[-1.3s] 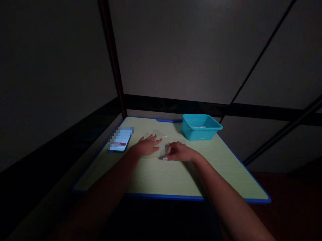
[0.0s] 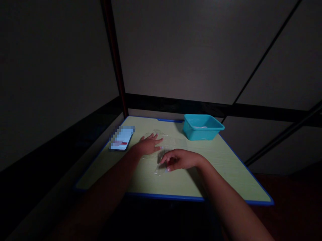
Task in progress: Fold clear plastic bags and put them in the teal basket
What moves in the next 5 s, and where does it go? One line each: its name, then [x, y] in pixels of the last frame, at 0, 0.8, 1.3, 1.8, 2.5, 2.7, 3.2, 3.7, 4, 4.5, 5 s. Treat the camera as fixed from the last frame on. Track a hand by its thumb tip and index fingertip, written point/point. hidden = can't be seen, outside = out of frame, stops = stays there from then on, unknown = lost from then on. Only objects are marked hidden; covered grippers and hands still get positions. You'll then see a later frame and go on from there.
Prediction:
left hand: [162, 148]/[163, 139] [165, 150]/[165, 137] [165, 156]/[159, 152] [164, 168]/[162, 161] [164, 165]/[158, 159] [164, 169]/[159, 162] [166, 159]/[162, 158] [170, 157]/[168, 152] [168, 154]/[168, 152] [164, 165]/[164, 162] [163, 147]/[161, 143]
right hand: [167, 171]/[161, 166] [170, 148]/[173, 136] stops

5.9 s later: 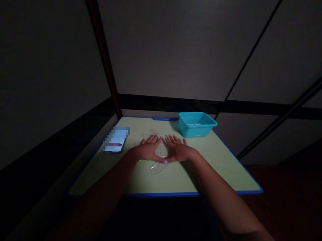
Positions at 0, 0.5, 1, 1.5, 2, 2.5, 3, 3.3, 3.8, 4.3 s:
left hand: [165, 163]/[162, 137] [169, 153]/[164, 138] unknown
right hand: [164, 162]/[164, 137] [163, 147]/[164, 136] [165, 147]/[167, 137] [167, 146]/[167, 136] [164, 147]/[166, 136] unknown

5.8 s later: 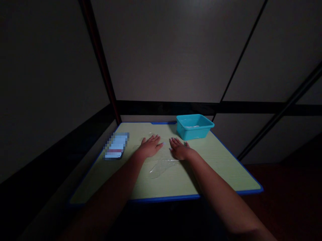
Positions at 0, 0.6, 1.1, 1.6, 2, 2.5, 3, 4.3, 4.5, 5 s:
left hand: [163, 144]/[162, 137] [168, 159]/[163, 140] [167, 169]/[164, 143] [166, 172]/[164, 144] [167, 155]/[163, 142] [164, 152]/[160, 141] unknown
right hand: [170, 149]/[169, 139] [169, 150]/[170, 138] [171, 163]/[169, 141] [170, 148]/[170, 139] [181, 152]/[176, 147] [188, 173]/[182, 171] [178, 178]/[170, 172] [175, 178]/[165, 169] [175, 178]/[167, 174] [174, 175]/[165, 164]

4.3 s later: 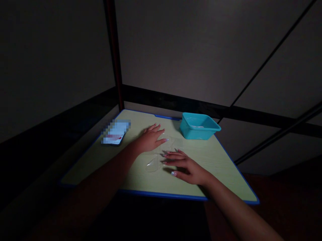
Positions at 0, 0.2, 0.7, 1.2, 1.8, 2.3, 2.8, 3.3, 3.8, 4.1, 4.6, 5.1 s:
left hand: [166, 140]/[165, 131] [164, 138]/[164, 131] [166, 153]/[167, 138] [161, 156]/[165, 139] [165, 146]/[163, 149] [161, 144]/[160, 147] [160, 140]/[156, 144] [155, 138]/[153, 137] [169, 147]/[170, 136] [167, 149]/[166, 137] [163, 146]/[160, 134] [169, 145]/[167, 133]
right hand: [173, 176]/[164, 165] [172, 176]/[165, 170] [172, 172]/[164, 160] [174, 164]/[167, 154] [176, 162]/[177, 154] [177, 156]/[178, 157] [179, 154]/[177, 153] [181, 153]/[178, 151] [175, 161]/[171, 147] [172, 169]/[167, 151] [176, 163]/[173, 148] [177, 157]/[176, 143]

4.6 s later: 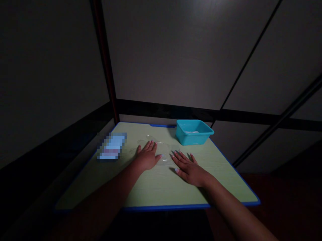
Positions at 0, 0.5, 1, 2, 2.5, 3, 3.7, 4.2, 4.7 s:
clear plastic glove-shaped bag: [162, 153] [165, 151] [165, 153] [159, 156] [156, 157] [152, 156] [153, 156] stops
left hand: [161, 155]/[157, 144] [166, 154]/[163, 142] [164, 159]/[161, 146] [153, 146]/[145, 137] [155, 144]/[154, 138] [149, 140]/[149, 134] [149, 143]/[151, 141] [152, 143]/[154, 143] [155, 142]/[155, 144]

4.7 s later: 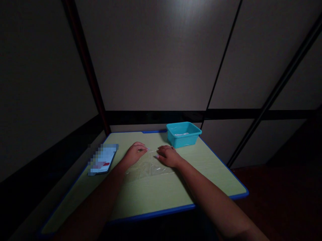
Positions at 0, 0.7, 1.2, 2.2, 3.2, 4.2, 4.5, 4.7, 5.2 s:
left hand: [147, 149]/[147, 151] [142, 152]/[142, 149] [142, 155]/[144, 156] [144, 152]/[143, 145] [152, 159]/[150, 150] [151, 161]/[147, 150] [146, 146]/[148, 141] [136, 138]/[148, 138] [142, 141]/[152, 145]
right hand: [157, 157]/[156, 154] [156, 158]/[156, 153] [153, 159]/[151, 148] [150, 161]/[148, 152] unknown

